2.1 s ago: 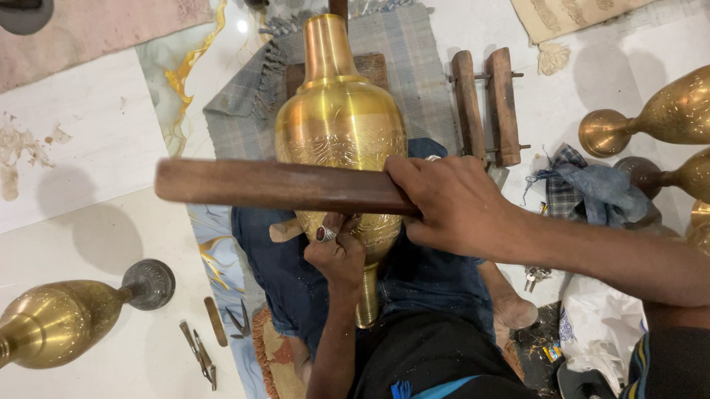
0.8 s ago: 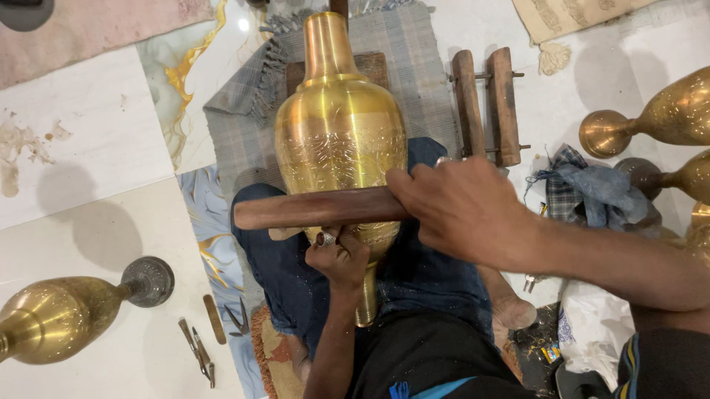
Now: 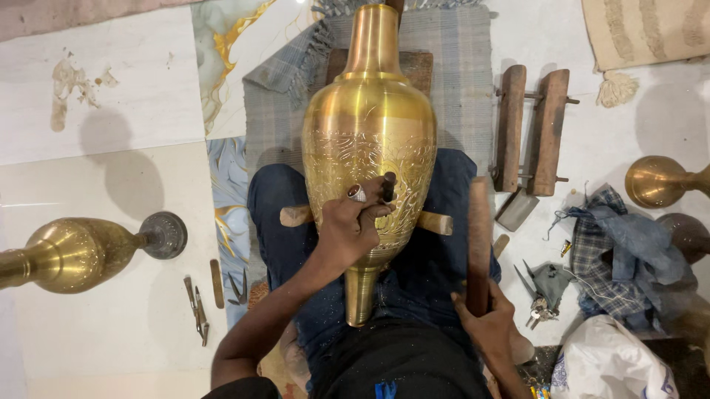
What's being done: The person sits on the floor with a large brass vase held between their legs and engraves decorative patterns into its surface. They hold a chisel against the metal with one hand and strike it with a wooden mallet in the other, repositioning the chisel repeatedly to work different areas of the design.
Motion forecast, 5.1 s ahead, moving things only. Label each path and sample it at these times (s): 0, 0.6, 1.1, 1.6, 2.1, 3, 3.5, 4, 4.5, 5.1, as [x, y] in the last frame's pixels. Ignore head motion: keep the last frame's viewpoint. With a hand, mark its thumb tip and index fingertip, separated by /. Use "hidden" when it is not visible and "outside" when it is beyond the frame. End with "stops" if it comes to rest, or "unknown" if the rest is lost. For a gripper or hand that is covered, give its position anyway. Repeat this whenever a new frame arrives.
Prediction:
wooden mallet stick: [478, 249] [460, 183] [415, 191] [430, 182] [429, 191] [459, 199] [459, 218] [458, 228] [455, 219] [456, 192]
small metal chisel: [387, 191] [404, 202] [394, 205] [400, 204] [403, 204] [412, 209] [414, 212] [382, 172] [404, 208] [403, 204]
left hand: [371, 205]/[385, 177] [371, 224]/[401, 186] [374, 228]/[387, 208] [370, 226]/[402, 192] [372, 224]/[408, 192] [373, 218]/[415, 193] [369, 218]/[419, 197] [389, 197]/[394, 189] [368, 222]/[405, 191] [364, 226]/[399, 192]
right hand: [450, 288]/[465, 273] [462, 245]/[475, 227] [475, 248]/[481, 224] [472, 240]/[476, 219] [473, 252]/[479, 229] [459, 257]/[475, 240] [449, 266]/[464, 253] [431, 285]/[444, 276] [441, 274]/[461, 272] [464, 255]/[476, 243]

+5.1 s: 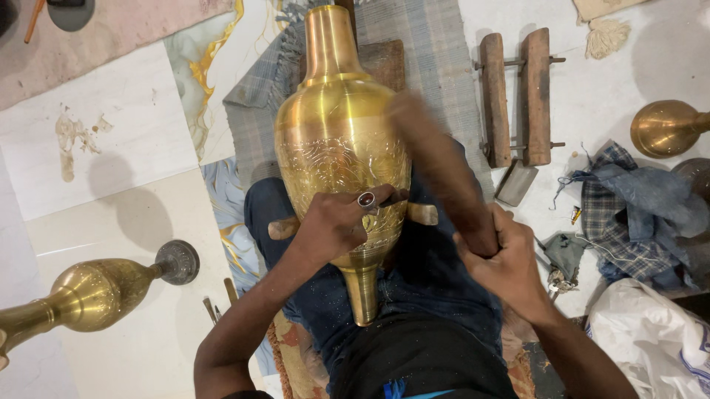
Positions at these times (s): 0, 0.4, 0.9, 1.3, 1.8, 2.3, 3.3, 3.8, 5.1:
wooden mallet stick: [446, 177] [438, 175] [410, 190] [442, 185] [437, 198] [444, 183] [414, 188] [447, 183] [474, 200]
right hand: [464, 239]/[474, 226] [456, 240]/[470, 228] [461, 251]/[470, 228] [452, 246]/[470, 236] [450, 255]/[468, 248] [451, 251]/[468, 240] [458, 251]/[467, 229] [452, 238]/[470, 230] [443, 249]/[454, 241]

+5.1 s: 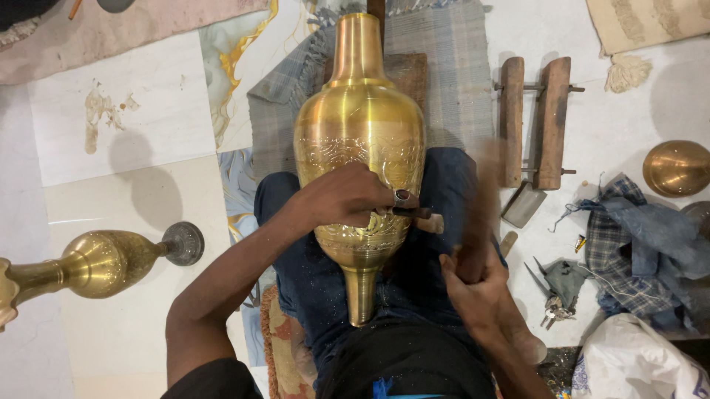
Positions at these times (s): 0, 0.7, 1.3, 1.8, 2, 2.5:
wooden mallet stick: [479, 216] [508, 215] [526, 212] [484, 198] [491, 195] [500, 193]
small metal chisel: [408, 212] [426, 205] [430, 199] [433, 197] stops
left hand: [368, 218]/[390, 204] [394, 198]/[413, 194] [398, 198]/[429, 190] [402, 194]/[406, 185] [403, 195]/[407, 184] [402, 194]/[411, 182]
right hand: [443, 261]/[455, 255] [455, 256]/[471, 250] [466, 254]/[483, 248] [466, 256]/[480, 250] [466, 253]/[481, 244] [466, 250]/[481, 236]

